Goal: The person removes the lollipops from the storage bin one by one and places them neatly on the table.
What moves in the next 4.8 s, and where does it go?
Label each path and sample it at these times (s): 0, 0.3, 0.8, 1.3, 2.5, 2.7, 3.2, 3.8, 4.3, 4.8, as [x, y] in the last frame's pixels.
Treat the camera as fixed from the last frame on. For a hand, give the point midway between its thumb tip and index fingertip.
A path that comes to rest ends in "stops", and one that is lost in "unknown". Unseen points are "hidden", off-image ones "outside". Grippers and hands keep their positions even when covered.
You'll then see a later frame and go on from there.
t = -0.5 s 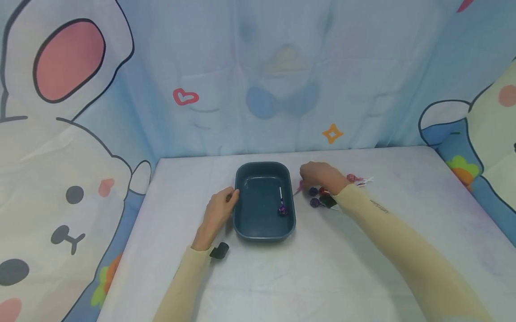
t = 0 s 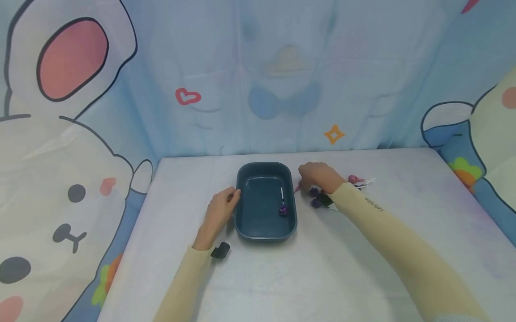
purple lollipop: [284, 210] [284, 210] [284, 210] [284, 210] hidden hidden hidden [314, 178] [339, 184] [358, 189]
right hand: [319, 184] [316, 182] [301, 175] [283, 191] [289, 205] [289, 202] [297, 186] [327, 182] [348, 188] [361, 192]

